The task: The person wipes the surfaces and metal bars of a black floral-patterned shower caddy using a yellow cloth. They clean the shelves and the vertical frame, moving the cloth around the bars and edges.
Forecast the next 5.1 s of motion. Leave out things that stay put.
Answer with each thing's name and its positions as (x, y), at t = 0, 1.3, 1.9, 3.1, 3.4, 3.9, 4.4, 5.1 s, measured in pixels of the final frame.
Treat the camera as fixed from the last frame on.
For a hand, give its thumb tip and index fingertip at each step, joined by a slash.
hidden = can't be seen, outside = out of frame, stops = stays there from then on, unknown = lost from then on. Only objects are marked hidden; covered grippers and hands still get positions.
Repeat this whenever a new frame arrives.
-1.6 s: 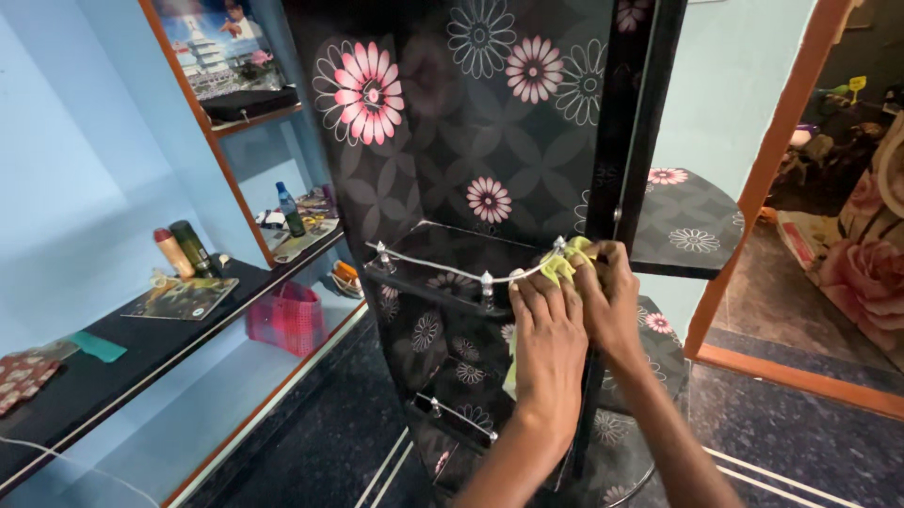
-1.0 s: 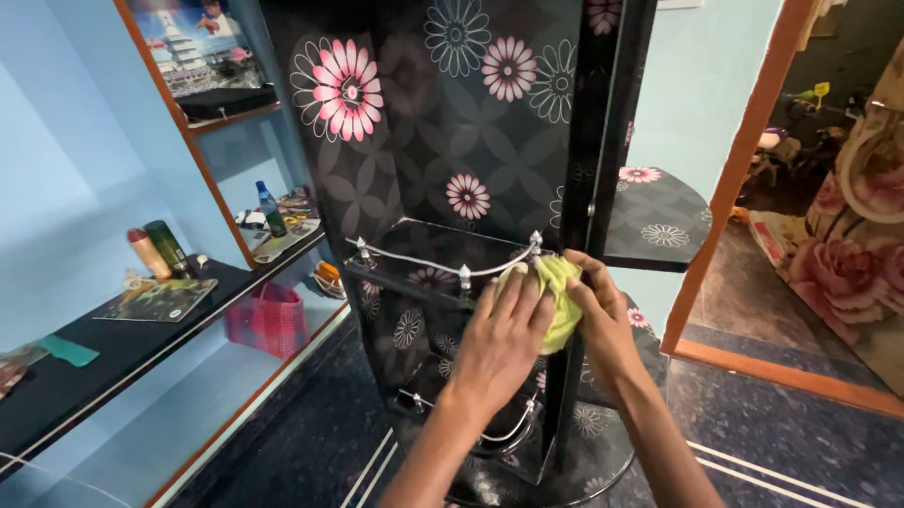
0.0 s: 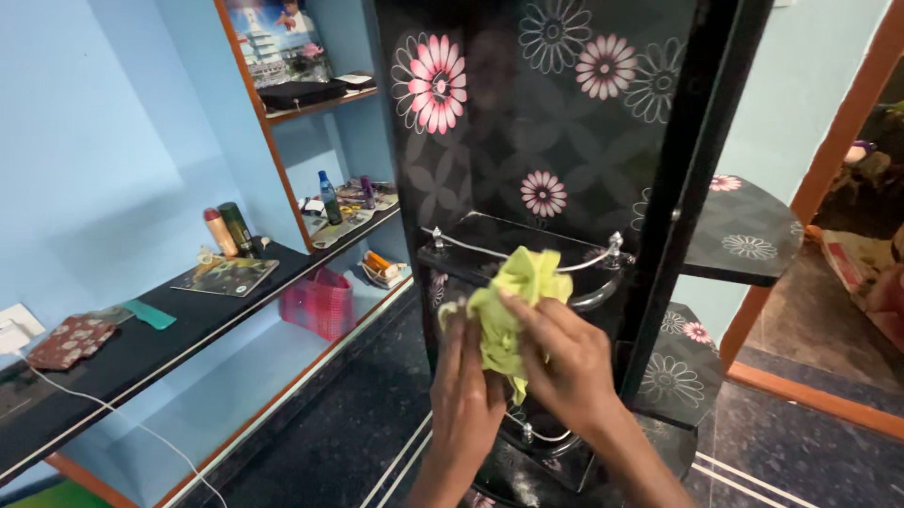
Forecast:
yellow cloth: (514, 308) (515, 310) (463, 265) (535, 271) (452, 252) (547, 281) (539, 259) (607, 289)
left hand: (493, 363)/(472, 313) (470, 336)/(473, 286) (434, 294)/(426, 252) (516, 287)/(496, 222) (478, 243)/(444, 192) (536, 252)/(534, 244) (541, 210)/(546, 209) (618, 327)/(610, 297)
right hand: (527, 333)/(505, 286) (506, 349)/(493, 317) (460, 193)/(461, 147) (529, 220)/(573, 249) (485, 211)/(517, 233) (544, 210)/(595, 262) (569, 163)/(599, 214) (622, 250)/(649, 199)

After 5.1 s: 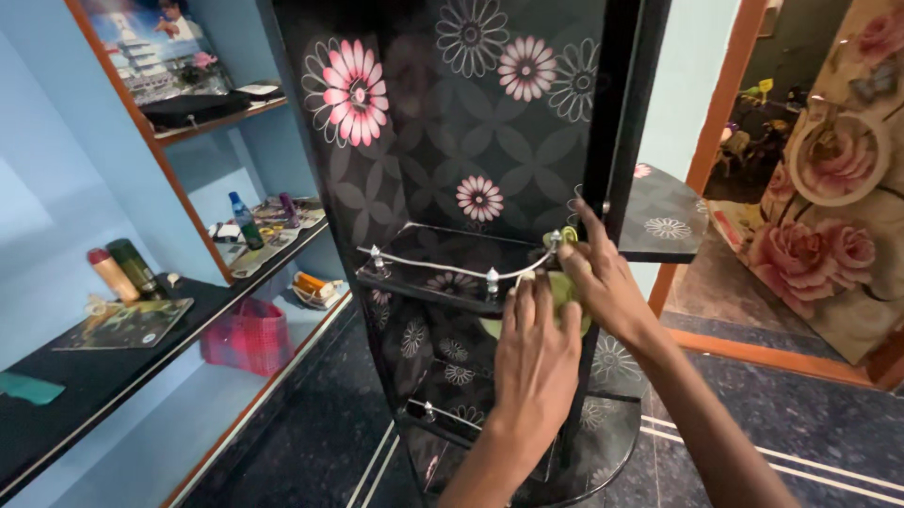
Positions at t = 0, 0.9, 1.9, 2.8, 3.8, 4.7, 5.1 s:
yellow cloth: (554, 289) (509, 318) (427, 300) (480, 435) (390, 400) (513, 360) (490, 403)
left hand: (570, 326)/(559, 298) (467, 340)/(457, 308) (392, 318)/(387, 310) (458, 470)/(460, 437) (363, 438)/(365, 437) (505, 430)/(499, 417) (505, 497)/(513, 469)
right hand: (563, 249)/(580, 197) (497, 336)/(483, 307) (420, 295)/(409, 265) (516, 408)/(494, 363) (423, 339)/(411, 335) (562, 309)/(560, 293) (497, 376)/(485, 342)

